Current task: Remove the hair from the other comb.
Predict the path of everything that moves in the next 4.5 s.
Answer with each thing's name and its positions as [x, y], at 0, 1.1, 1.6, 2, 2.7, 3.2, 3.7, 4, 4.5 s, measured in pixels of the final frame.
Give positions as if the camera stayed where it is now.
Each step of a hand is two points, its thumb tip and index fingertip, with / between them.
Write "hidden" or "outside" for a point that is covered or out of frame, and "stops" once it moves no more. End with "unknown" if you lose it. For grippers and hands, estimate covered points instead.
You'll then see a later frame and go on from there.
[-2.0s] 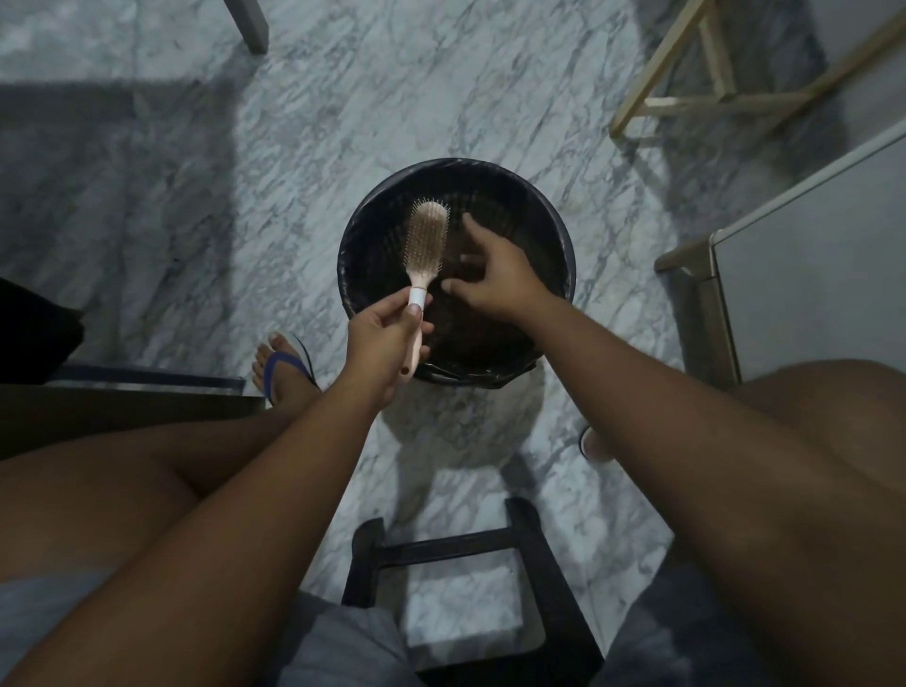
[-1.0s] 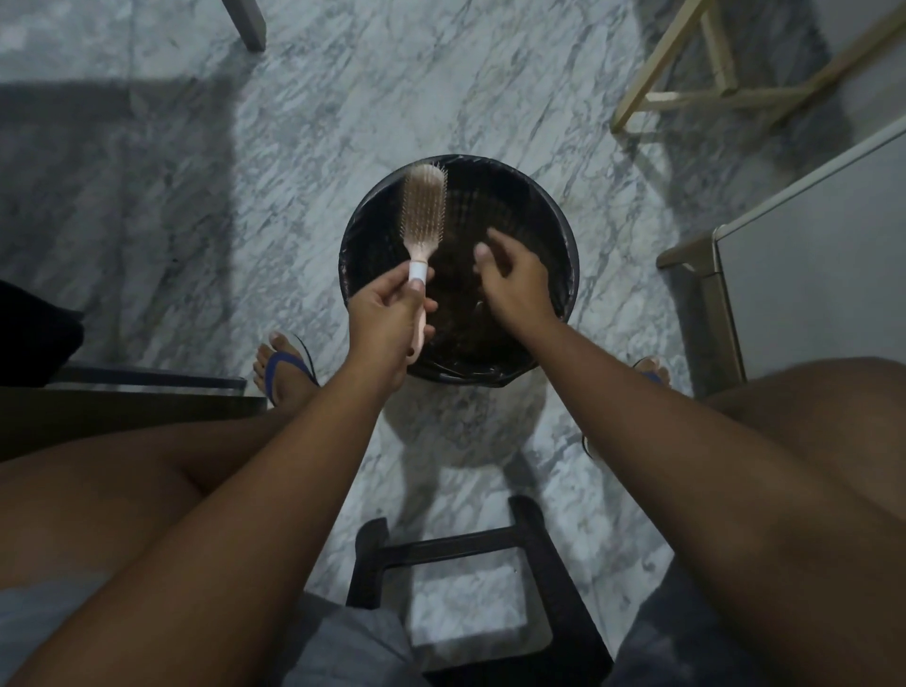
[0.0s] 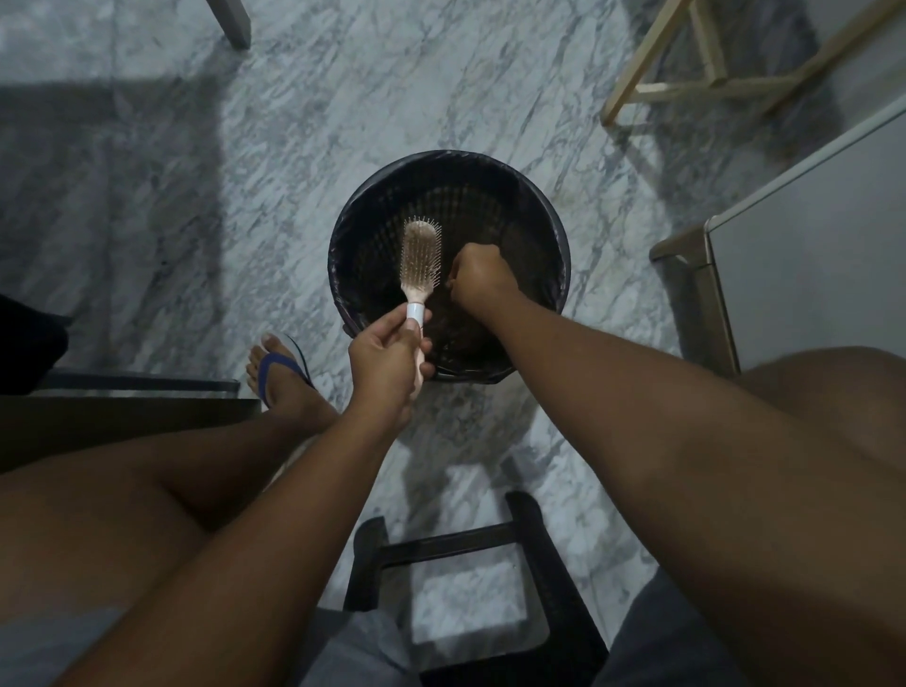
pink hairbrush: [416, 302] [415, 268] [410, 268] [433, 264] [400, 273] [412, 268] [401, 269] [410, 268] [429, 275]
clump of brown hair: [422, 259] [420, 222] [405, 229] [431, 227] [448, 230] hidden hidden hidden hidden
left hand: [415, 324]/[414, 305] [410, 293]/[411, 273] [407, 289]/[405, 272] [427, 283]/[428, 268] [400, 296]/[401, 277] [409, 292]/[410, 272] [402, 293]/[405, 275] [409, 291]/[410, 272] [425, 297]/[421, 278]
right hand: [454, 280]/[456, 277] [441, 249]/[434, 245] [435, 210]/[440, 234] [472, 194]/[470, 222] [487, 304]/[491, 233] [437, 208]/[436, 198] [487, 162]/[483, 158] [458, 208]/[479, 169] [425, 223]/[434, 218]

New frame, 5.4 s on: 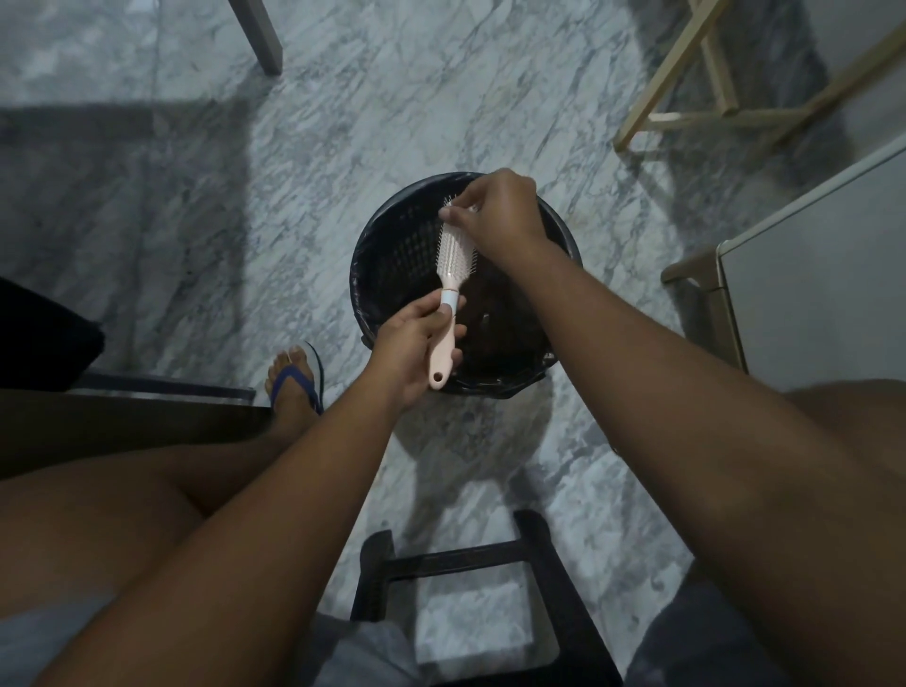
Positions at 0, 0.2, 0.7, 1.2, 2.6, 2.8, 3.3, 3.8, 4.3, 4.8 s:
pink hairbrush: [450, 290] [450, 289] [436, 290] [448, 275] [433, 287] [424, 287] [440, 291] [445, 297] [433, 287] [436, 288]
left hand: [448, 311]/[453, 294] [448, 313]/[453, 296] [439, 308]/[453, 297] [446, 291]/[455, 276] [432, 309]/[443, 290] [423, 311]/[435, 291] [432, 316]/[445, 297] [439, 322]/[449, 303] [430, 312]/[443, 294] [437, 309]/[442, 291]
right hand: [441, 212]/[455, 207] [453, 196]/[462, 207] [481, 177]/[476, 192] [451, 221]/[460, 227] [438, 262]/[449, 251] [460, 232]/[458, 239] [467, 225]/[457, 224] [410, 239]/[446, 205] [482, 201]/[459, 212] [435, 238]/[458, 245]

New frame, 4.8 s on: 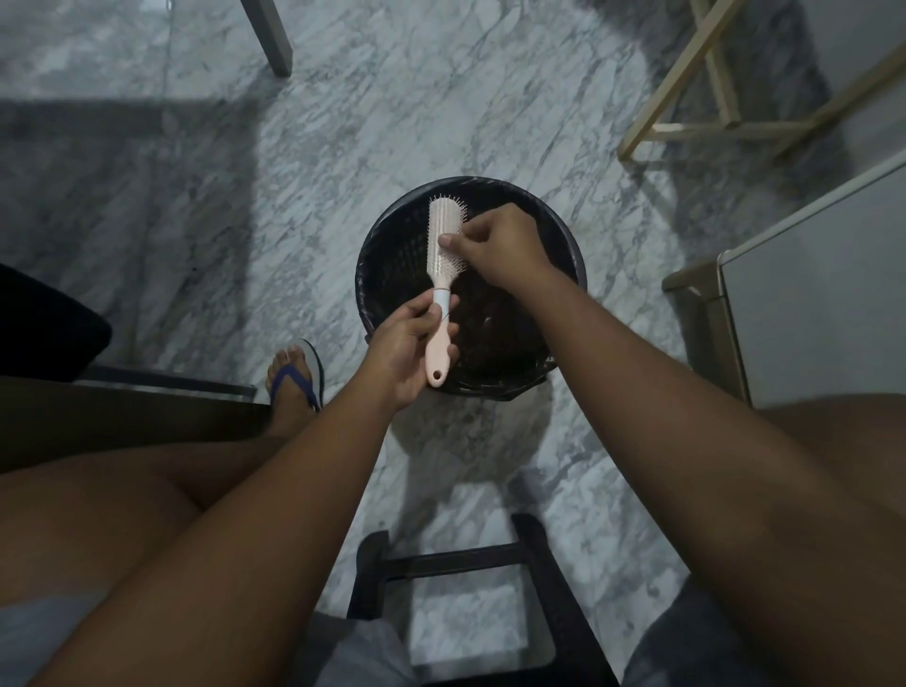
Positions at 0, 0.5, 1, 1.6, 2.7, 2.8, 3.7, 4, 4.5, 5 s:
right hand: [441, 240]/[464, 247] [507, 232]/[489, 221] [468, 247]/[468, 239] [452, 231]/[480, 197] [482, 259]/[483, 249] [476, 252]/[487, 250] [482, 201]/[482, 213] [461, 265]/[465, 247] [461, 202]/[469, 202] [424, 260]/[463, 206]

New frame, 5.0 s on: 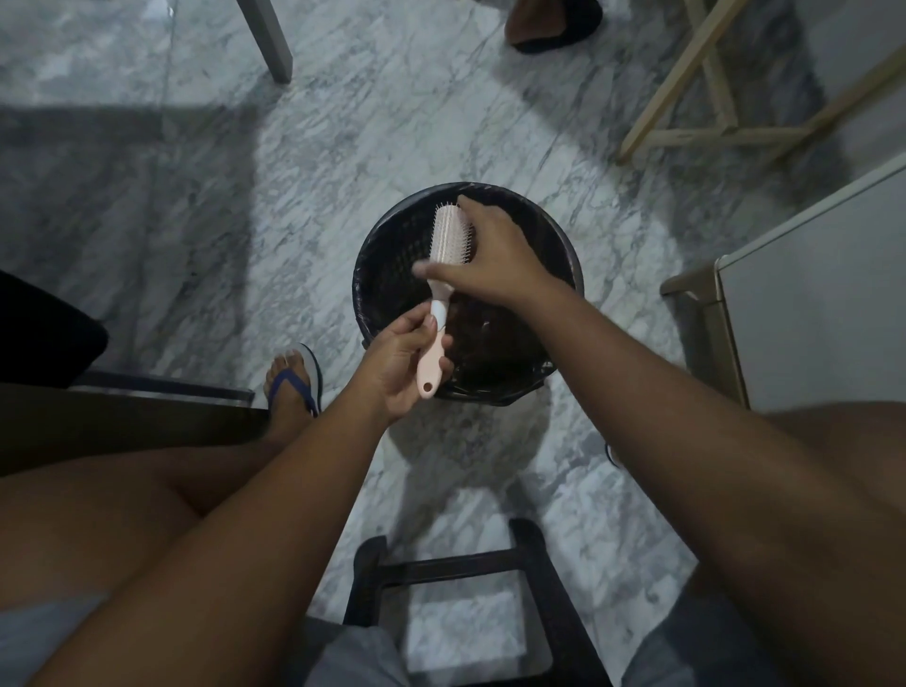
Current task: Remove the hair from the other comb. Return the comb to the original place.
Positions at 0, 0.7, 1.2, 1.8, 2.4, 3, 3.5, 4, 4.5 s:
pink hairbrush: [440, 299] [438, 291] [441, 294] [431, 288] [447, 309] [448, 297] [629, 37] hidden hidden
left hand: [440, 321]/[448, 304] [437, 312]/[447, 294] [441, 315]/[452, 296] [430, 306]/[442, 292] [449, 323]/[456, 316] [450, 314]/[453, 310] [637, 50]/[608, 86] unknown
right hand: [420, 265]/[459, 212] [464, 272]/[466, 269] [448, 282]/[461, 212] [511, 248]/[503, 225] [500, 322]/[499, 255] [494, 311]/[494, 248] [751, 85]/outside unknown

